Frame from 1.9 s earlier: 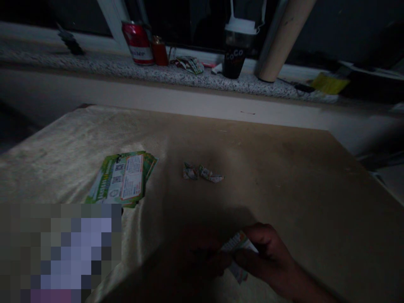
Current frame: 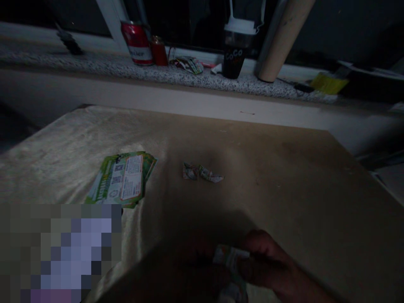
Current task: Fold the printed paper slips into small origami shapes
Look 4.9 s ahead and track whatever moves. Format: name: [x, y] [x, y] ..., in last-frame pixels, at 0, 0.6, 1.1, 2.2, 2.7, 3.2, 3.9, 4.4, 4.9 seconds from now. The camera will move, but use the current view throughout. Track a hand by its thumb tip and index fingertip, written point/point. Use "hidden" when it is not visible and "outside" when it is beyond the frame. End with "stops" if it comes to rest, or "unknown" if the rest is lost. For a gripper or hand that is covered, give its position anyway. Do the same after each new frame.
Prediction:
folded printed paper slip: [231, 269] [232, 270] [233, 271] [223, 281] [228, 273] [226, 286] [226, 276] [223, 242] [224, 214]
left hand: [238, 282]/outside [239, 283]/[253, 298] [242, 286]/outside [230, 242]/[223, 273] [233, 244]/[243, 283] [233, 252]/[224, 272] [230, 244]/[220, 272] [222, 223]/[215, 245] [216, 212]/[218, 210]
right hand: [242, 278]/[235, 294] [243, 262]/[241, 290] [241, 268]/[238, 277] [231, 269]/[237, 295] [236, 263]/[234, 290] [230, 276]/[243, 299] [227, 255]/[239, 276] [230, 227]/[236, 244] [233, 209]/[233, 218]

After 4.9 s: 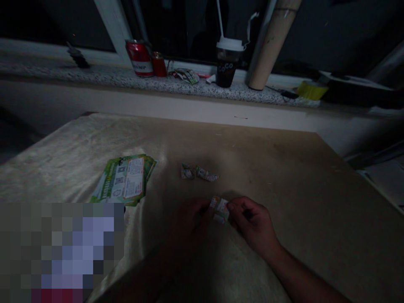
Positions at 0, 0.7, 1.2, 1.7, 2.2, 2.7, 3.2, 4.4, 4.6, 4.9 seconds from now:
folded printed paper slip: [220, 210] [221, 209] [225, 210] [229, 215] [224, 219] [224, 222] [223, 218] [215, 217] [220, 218] [219, 215]
left hand: [212, 209]/[214, 207] [211, 207]/[214, 201] [213, 213]/[218, 212] [220, 213]/[223, 215] [215, 215]/[217, 219] [215, 219]/[218, 218] [211, 217]/[216, 222] [214, 218]/[216, 217] [214, 219]/[220, 220] [214, 215]/[218, 218]
right hand: [226, 204]/[228, 214] [231, 202]/[233, 217] [234, 201]/[228, 206] [232, 215]/[231, 212] [222, 214]/[224, 217] [220, 216]/[221, 220] [228, 208]/[228, 215] [225, 217]/[226, 220] [226, 217]/[224, 220] [228, 211]/[226, 214]

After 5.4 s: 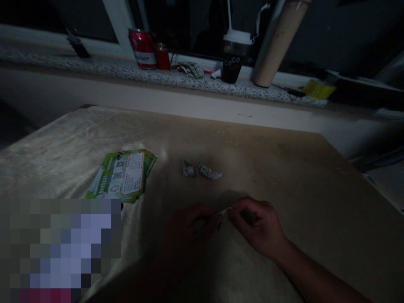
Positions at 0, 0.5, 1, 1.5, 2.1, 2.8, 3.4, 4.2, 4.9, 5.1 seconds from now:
folded printed paper slip: [223, 214] [221, 221] [224, 220] [219, 218] [220, 218] [223, 214] [224, 217] [227, 232] stops
left hand: [220, 214]/[220, 220] [222, 224]/[223, 222] [216, 219]/[222, 223] [220, 219]/[224, 219] [228, 223]/[224, 206] [217, 217]/[223, 220] [219, 218]/[217, 217] [220, 225]/[218, 225] [220, 226]/[218, 227] [217, 223]/[220, 227]
right hand: [230, 210]/[229, 217] [226, 219]/[233, 231] [226, 217]/[228, 230] [227, 217]/[230, 230] [229, 215]/[235, 236] [234, 212]/[231, 216] [231, 217]/[233, 222] [234, 228]/[232, 226] [232, 226]/[231, 229] [231, 225]/[231, 229]

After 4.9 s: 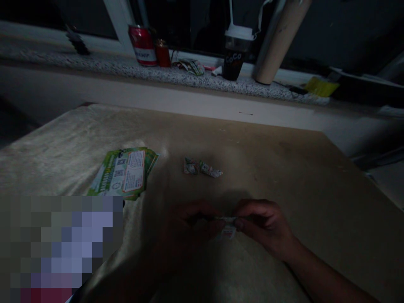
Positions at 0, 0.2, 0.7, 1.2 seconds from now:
folded printed paper slip: [227, 226] [226, 228] [222, 222] [219, 209]
left hand: [221, 224]/[220, 224] [219, 220]/[222, 224] [217, 213]/[221, 215] [213, 207]/[213, 210]
right hand: [233, 224]/[233, 226] [233, 222]/[232, 227] [225, 220]/[227, 228] [225, 212]/[228, 225]

